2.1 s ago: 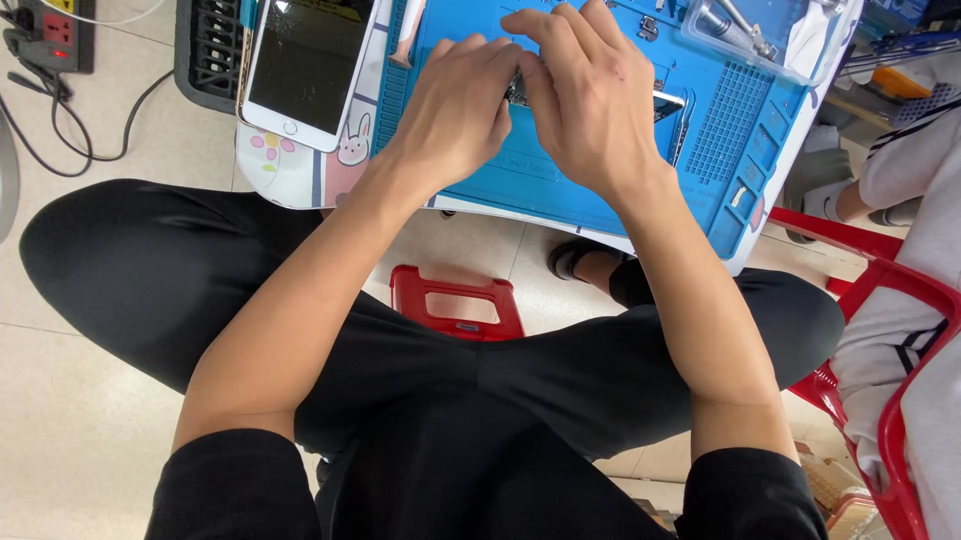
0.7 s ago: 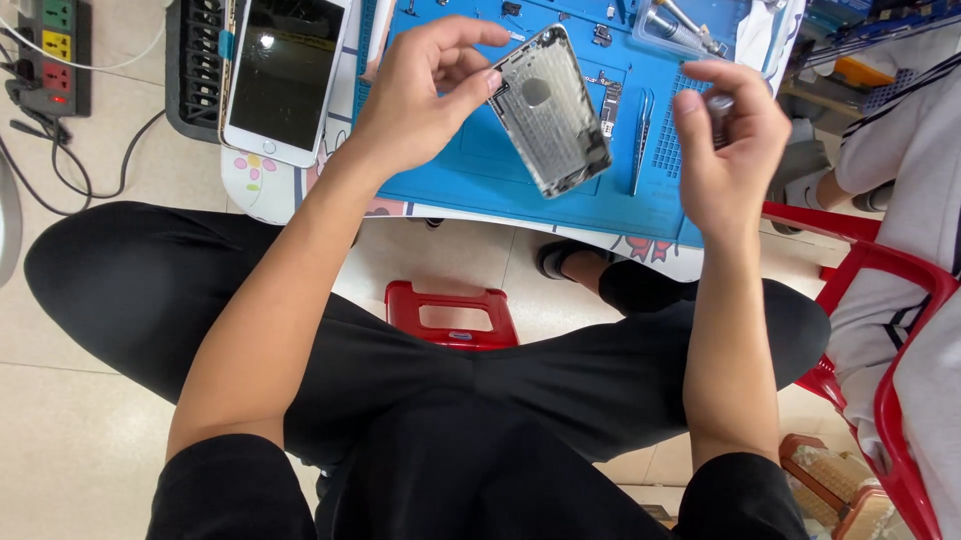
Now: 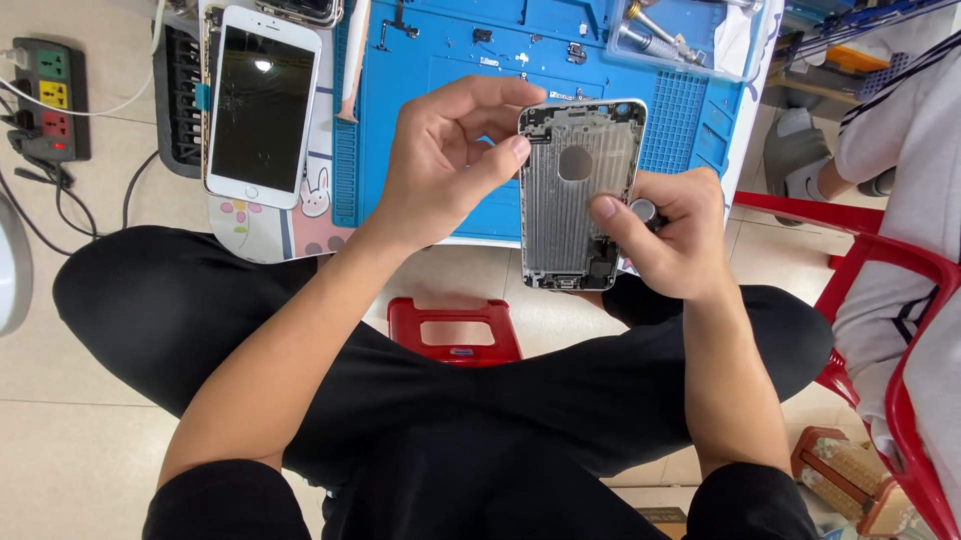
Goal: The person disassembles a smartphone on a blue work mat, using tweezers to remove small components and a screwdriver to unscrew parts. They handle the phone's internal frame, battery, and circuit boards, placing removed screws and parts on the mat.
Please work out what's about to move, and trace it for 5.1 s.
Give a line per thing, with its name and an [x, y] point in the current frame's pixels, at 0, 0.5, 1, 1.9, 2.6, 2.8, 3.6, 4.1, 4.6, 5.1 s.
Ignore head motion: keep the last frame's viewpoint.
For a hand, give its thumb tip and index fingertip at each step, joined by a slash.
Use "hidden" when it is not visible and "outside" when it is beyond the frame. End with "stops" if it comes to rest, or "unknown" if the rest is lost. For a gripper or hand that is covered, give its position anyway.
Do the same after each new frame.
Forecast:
silver phone rear housing: [578, 195] [564, 202] [571, 186] [567, 190] [575, 194] [568, 201] [567, 226] [550, 167] [541, 156] [539, 157]
precision screwdriver: [644, 212] [626, 224] [631, 197] [617, 190] [621, 192] [616, 200] [612, 184] [610, 175] [589, 184] [583, 187]
left hand: [528, 141]/[544, 102] [510, 142]/[526, 119] [521, 127]/[541, 84] [520, 147]/[538, 74] [538, 187]/[548, 81] [531, 170]/[538, 92] [542, 212]/[558, 120] [517, 109]/[517, 59] [507, 112]/[505, 82] [506, 113]/[504, 85]
right hand: [601, 198]/[630, 237] [584, 211]/[596, 239] [589, 189]/[597, 211] [585, 185]/[569, 198] [590, 191]/[569, 198] [583, 199]/[567, 208] [585, 222]/[583, 240] [566, 172]/[577, 201] [557, 168]/[560, 202] [551, 171]/[549, 198]

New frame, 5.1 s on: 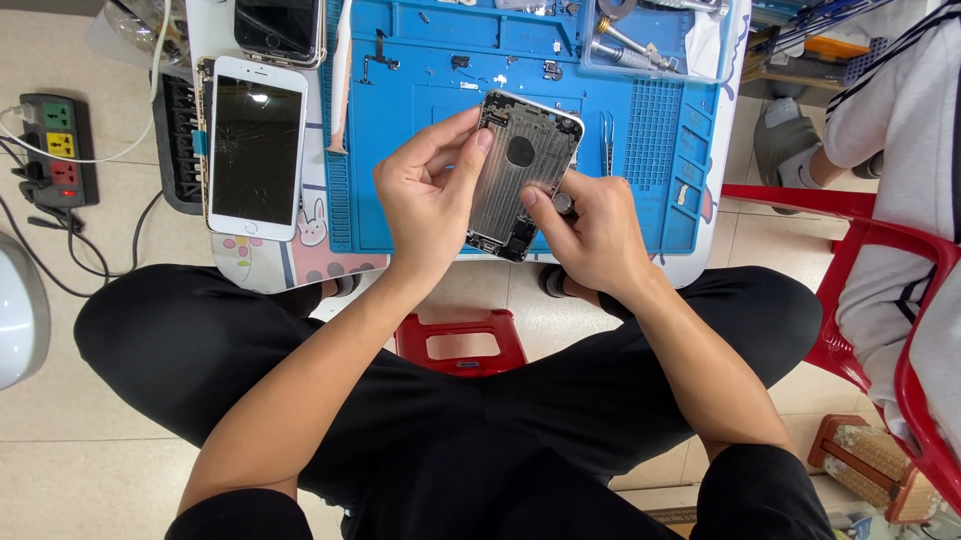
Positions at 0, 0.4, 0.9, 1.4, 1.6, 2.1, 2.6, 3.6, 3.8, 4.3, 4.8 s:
silver phone rear housing: [520, 175] [516, 176] [512, 176] [489, 199] [493, 214] [492, 218] [482, 203] [500, 180] stops
precision screwdriver: [563, 201] [558, 200] [551, 199] [693, 112] [747, 79] [674, 17] [646, 25] [652, 31] stops
curved metal tweezers: [607, 144] [607, 144] [607, 144] [607, 144] [607, 144] [607, 144] [607, 144] [661, 144] [697, 124] [902, 90] outside
left hand: [485, 137]/[480, 111] [483, 137]/[479, 110] [479, 128]/[477, 107] [489, 130]/[477, 147] [506, 156]/[484, 163] [512, 169]/[475, 176] [504, 158]/[475, 159] [505, 146]/[499, 148] [499, 134]/[495, 136] [415, 62]/[409, 40] [469, 67]/[441, 32]
right hand: [533, 187]/[534, 212] [527, 186]/[539, 223] [516, 190]/[531, 230] [669, 98]/[648, 101] [783, 36]/[746, 46] [698, 23]/[693, 16] [676, 52]/[670, 41] [616, 150]/[626, 157] [626, 141]/[634, 139] [723, 108]/[722, 99] [737, 114]/[740, 105]

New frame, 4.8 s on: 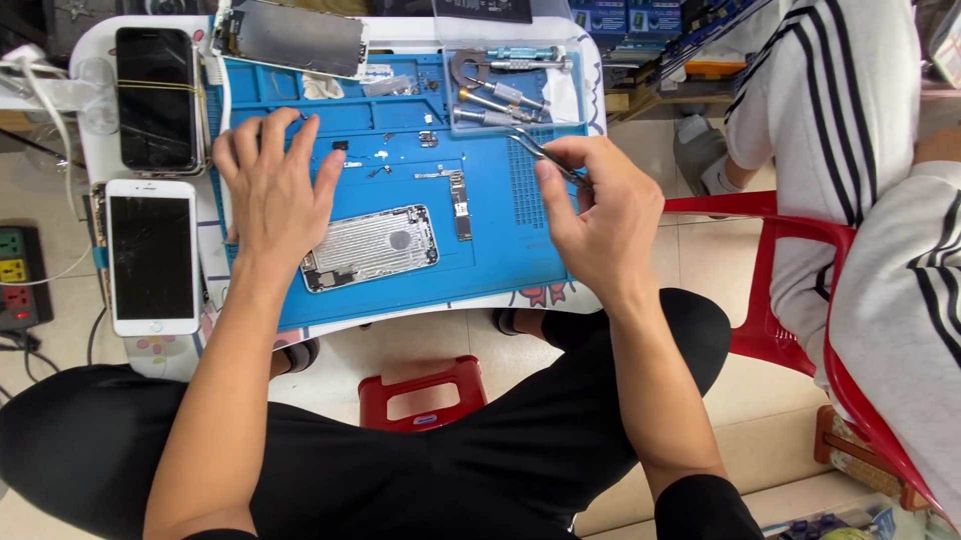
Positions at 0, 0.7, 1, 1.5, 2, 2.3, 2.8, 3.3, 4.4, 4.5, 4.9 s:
silver phone rear housing: [369, 247] [369, 247] [369, 247] [369, 247] [369, 247] [369, 247] [369, 247] [369, 247] [367, 222] stops
curved metal tweezers: [547, 158] [541, 162] [535, 166] [487, 174] [417, 201] [400, 208] [382, 218] [380, 219] [389, 250] stops
left hand: [341, 151]/[315, 125] [343, 144]/[311, 128] [340, 148]/[311, 130] [324, 136]/[323, 138] [374, 194]/[379, 198] [379, 203]/[378, 187] [382, 210]/[381, 188] [379, 225]/[378, 183] [344, 257]/[357, 191] [345, 256]/[354, 187] [325, 244]/[359, 193]
right hand: [545, 161]/[545, 154] [533, 168]/[525, 161] [522, 169]/[517, 163] [505, 173]/[507, 170] [447, 199]/[441, 196] [441, 203]/[435, 201] [435, 207]/[428, 209] [437, 208]/[429, 212] [425, 238]/[427, 241] stops

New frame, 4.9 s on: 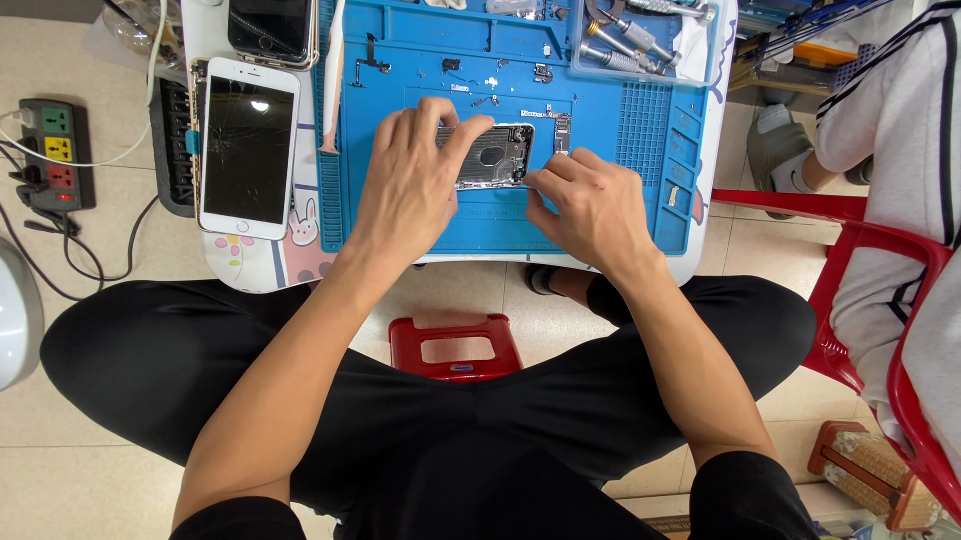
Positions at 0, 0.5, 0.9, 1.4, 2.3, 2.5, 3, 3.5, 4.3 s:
curved metal tweezers: [520, 183] [522, 183] [524, 180] [521, 182] [521, 186] [522, 186] [567, 151] [625, 162] [604, 162]
left hand: [425, 170]/[480, 119] [425, 170]/[481, 121] [437, 182]/[484, 118] [438, 180]/[482, 121] [440, 149]/[480, 116] [432, 156]/[478, 133] [441, 177]/[469, 105] [453, 185]/[463, 102] [460, 209]/[465, 134]
right hand: [537, 181]/[533, 185] [536, 182]/[531, 182] [538, 175]/[536, 179] [536, 181]/[531, 182] [534, 183]/[531, 182] [535, 183]/[530, 183] [571, 154]/[575, 150] [623, 165]/[625, 163] [599, 161]/[604, 160]

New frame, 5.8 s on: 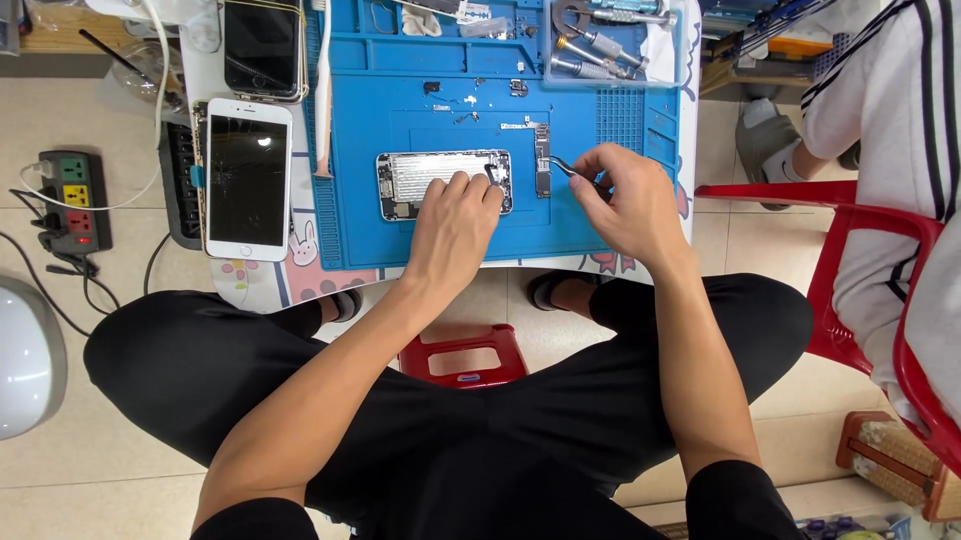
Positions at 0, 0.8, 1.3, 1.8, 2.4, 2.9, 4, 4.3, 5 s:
right hand: [577, 177]/[576, 174] [585, 173]/[591, 172] [520, 201]/[501, 201] [513, 204]/[501, 199] [508, 231]/[503, 198] [508, 225]/[504, 205] stops

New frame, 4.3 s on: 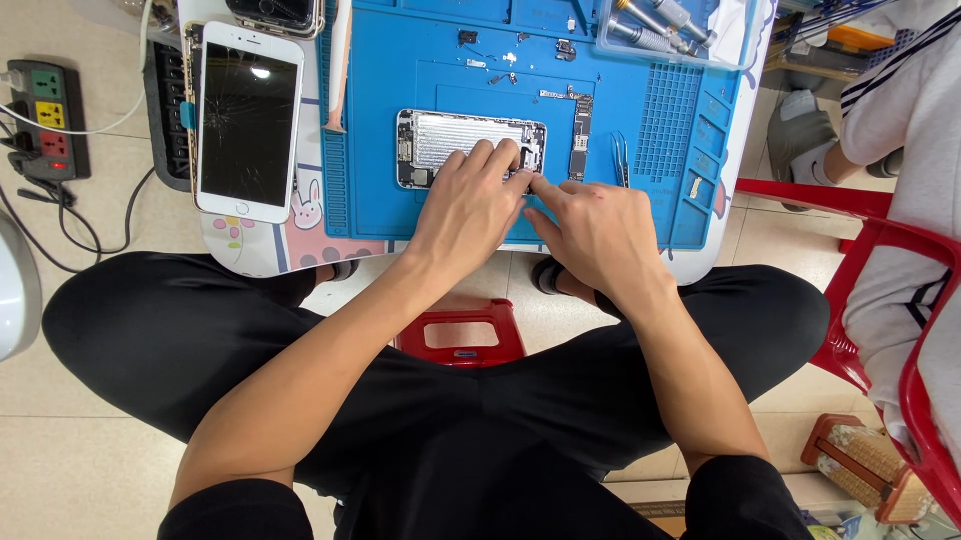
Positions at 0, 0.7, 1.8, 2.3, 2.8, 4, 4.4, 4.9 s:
silver phone rear housing: [468, 144] [468, 144] [468, 151] [482, 159] [417, 100] [471, 176] [472, 178] [400, 142]
curved metal tweezers: [620, 159] [620, 159] [634, 181] [792, 71] [635, 120] [577, 123] [577, 121] [541, 168]
small black flex cable: [524, 160] [524, 161] [522, 180] [520, 182] [460, 117] [511, 195] [507, 197] [441, 159]
left hand: [513, 201]/[521, 179] [514, 201]/[520, 180] [504, 193]/[516, 158] [496, 196]/[513, 112] [451, 141]/[429, 47] [498, 212]/[500, 123] [489, 212]/[497, 141] [422, 178]/[414, 97]
right hand: [531, 207]/[532, 186] [534, 208]/[529, 186] [635, 168]/[644, 176] [795, 85]/[786, 95] [628, 117]/[628, 113] [570, 118]/[570, 116] [573, 120]/[575, 117] [543, 173]/[540, 162]

